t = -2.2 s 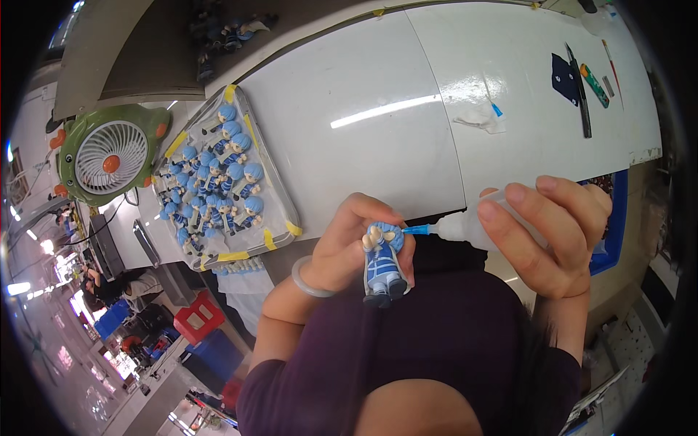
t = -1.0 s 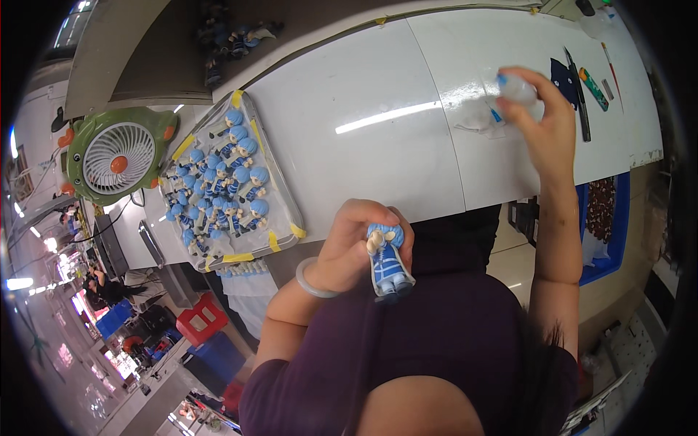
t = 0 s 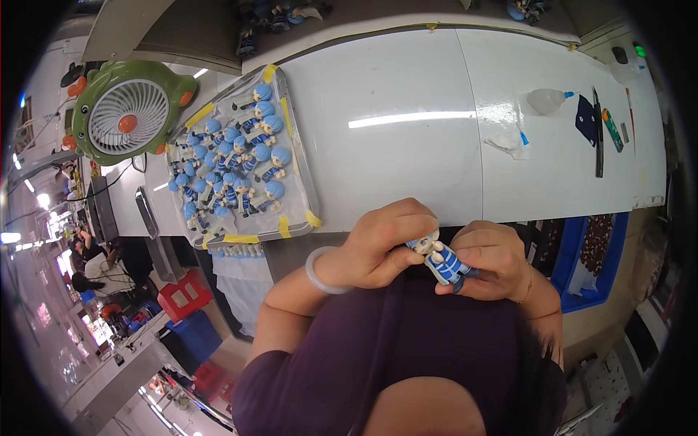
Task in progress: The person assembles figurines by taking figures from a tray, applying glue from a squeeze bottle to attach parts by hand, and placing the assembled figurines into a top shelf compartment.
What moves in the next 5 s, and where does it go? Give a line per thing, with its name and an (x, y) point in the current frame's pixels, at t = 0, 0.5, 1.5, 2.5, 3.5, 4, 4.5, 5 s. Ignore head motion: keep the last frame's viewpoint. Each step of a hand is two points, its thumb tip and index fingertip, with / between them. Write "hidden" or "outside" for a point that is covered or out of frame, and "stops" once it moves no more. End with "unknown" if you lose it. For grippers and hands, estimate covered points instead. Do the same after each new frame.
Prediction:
blue-haired caped figurine: (440, 259) (441, 255) (448, 247) (439, 236) hidden hidden hidden hidden
blue-haired caped figurine: hidden hidden hidden hidden hidden (421, 66) (439, 229) (439, 255)
left hand: (426, 262)/(433, 229) (426, 263)/(440, 221) (424, 251)/(439, 202) (421, 222)/(450, 195) outside (407, 59)/(421, 40) (430, 239)/(449, 193) (420, 268)/(440, 223)
right hand: (437, 294)/(458, 256) (436, 289)/(461, 258) (435, 298)/(469, 260) (441, 266)/(454, 252) (465, 203)/(468, 199) (468, 205)/(475, 194) (442, 272)/(463, 234) (504, 259)/(546, 225)

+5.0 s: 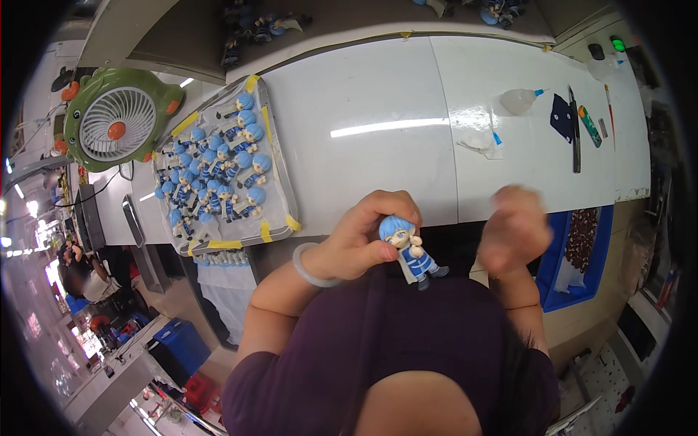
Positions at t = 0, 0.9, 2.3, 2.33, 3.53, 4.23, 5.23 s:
translucent glue bottle with blue nozzle: (519, 100) (493, 186) (483, 240) (483, 242) (527, 108) (522, 113) (522, 113)
blue-haired caped figurine: (410, 250) (407, 247) (392, 264) (392, 264) (397, 269) (397, 255) (402, 243)
left hand: (392, 262)/(410, 220) (385, 242)/(406, 214) (370, 257)/(402, 223) (370, 256)/(402, 223) (374, 268)/(407, 235) (373, 260)/(399, 217) (380, 261)/(393, 189)
right hand: (477, 253)/(517, 217) (482, 205)/(485, 171) (494, 254)/(488, 251) (496, 252)/(487, 254) (515, 113)/(531, 101) (399, 294)/(416, 256) (412, 300)/(428, 242)

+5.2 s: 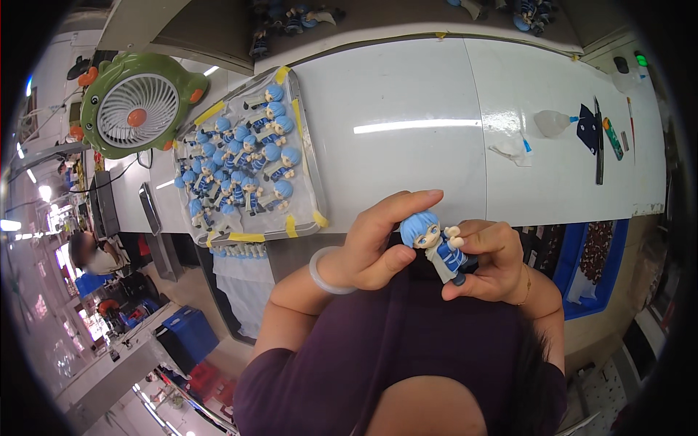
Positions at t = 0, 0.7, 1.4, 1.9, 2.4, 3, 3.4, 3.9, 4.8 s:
blue-haired caped figurine: (438, 246) (435, 247) (427, 243) (425, 247) (424, 248) (425, 248) (424, 250) (420, 258) (425, 212)
left hand: (417, 264)/(433, 192) (410, 273)/(429, 206) (401, 223)/(440, 201) (405, 235)/(428, 189) (398, 240)/(421, 186) (398, 236)/(422, 193) (401, 240)/(421, 195) (392, 261)/(409, 219) (415, 228)/(419, 166)
right hand: (442, 304)/(463, 247) (452, 306)/(458, 258) (435, 291)/(459, 253) (432, 299)/(456, 258) (433, 304)/(457, 259) (428, 306)/(457, 261) (425, 309)/(453, 265) (429, 294)/(447, 281) (436, 246)/(434, 244)

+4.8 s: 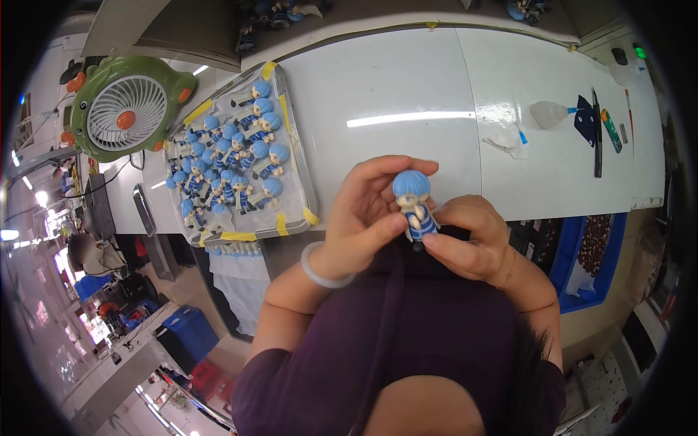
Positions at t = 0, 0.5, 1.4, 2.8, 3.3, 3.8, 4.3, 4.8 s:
blue-haired caped figurine: hidden hidden hidden (446, 250) (440, 267) (429, 242) (423, 249) (434, 252)
left hand: (404, 226)/(408, 161) (400, 216)/(415, 168) (293, 27)/(299, 7) (422, 236)/(410, 211) (428, 265)/(443, 235) (420, 239)/(429, 210) (408, 224)/(416, 205) (425, 256)/(428, 212)
right hand: (428, 243)/(425, 241) (428, 249)/(430, 251) (471, 195)/(476, 180) (463, 269)/(412, 203) (455, 285)/(409, 217) (429, 265)/(422, 207) (428, 262)/(409, 217) (448, 249)/(407, 232)

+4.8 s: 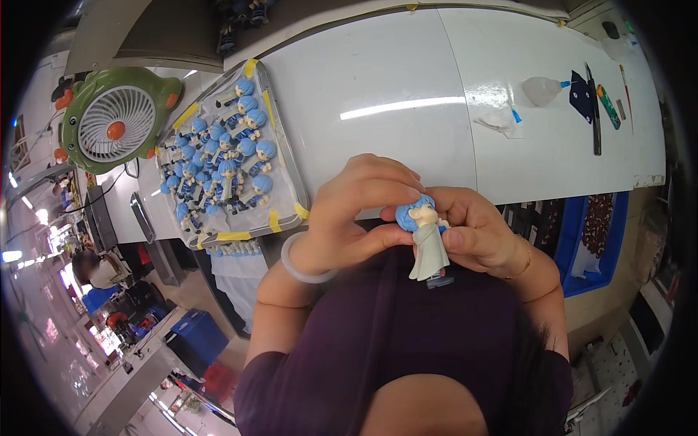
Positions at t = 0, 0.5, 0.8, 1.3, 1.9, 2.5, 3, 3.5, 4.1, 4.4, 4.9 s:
translucent glue bottle with blue nozzle: (542, 89) (542, 89) (542, 89) (542, 89) (542, 89) (541, 88) (530, 141) (485, 189) (482, 199) (491, 207) (492, 218)
blue-haired caped figurine: (425, 240) (424, 246) (414, 244) (425, 219) (416, 225) (416, 233) (399, 233) (393, 237) (390, 245) (391, 248) (385, 243)
left hand: (416, 244)/(415, 197) (419, 256)/(420, 207) (422, 231)/(426, 199) (411, 219)/(400, 150) (393, 181)/(434, 196) (397, 217)/(424, 205) (376, 187)/(415, 206) (365, 203)/(411, 201) (357, 230)/(390, 210) (360, 238)/(387, 203) (349, 223)/(390, 198)
right hand: (439, 236)/(397, 221) (436, 248)/(403, 233) (421, 259)/(402, 207) (418, 244)/(431, 197) (529, 171)/(571, 137) (531, 94)/(538, 75) (523, 150)/(517, 123) (473, 209)/(472, 176) (480, 208)/(481, 174) (497, 205)/(494, 183) (493, 224)/(490, 209)

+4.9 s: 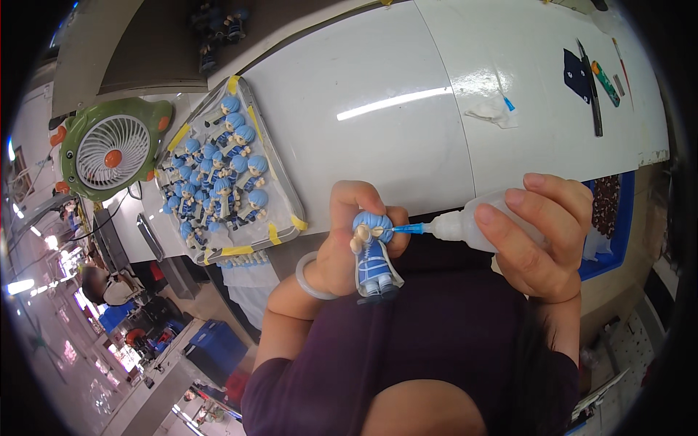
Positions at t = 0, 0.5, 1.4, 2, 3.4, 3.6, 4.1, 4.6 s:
translucent glue bottle with blue nozzle: (483, 223) (484, 231) (488, 232) (484, 216) (491, 178) (486, 180) (474, 197) (479, 213)
blue-haired caped figurine: (374, 255) (374, 255) (376, 252) (375, 242) (369, 244) (377, 237) (357, 244) (373, 240)
left hand: (334, 239)/(378, 207) (336, 241)/(378, 208) (349, 235)/(374, 203) (337, 215)/(374, 198) (335, 217)/(373, 202) (340, 218)/(372, 196) (310, 214)/(362, 203) (330, 219)/(373, 196)
right hand: (486, 227)/(480, 215) (484, 238)/(478, 238) (472, 242)/(479, 238) (498, 217)/(500, 201) (475, 201)/(476, 160) (472, 203)/(471, 163) (471, 208)/(468, 175) (488, 221)/(478, 203)

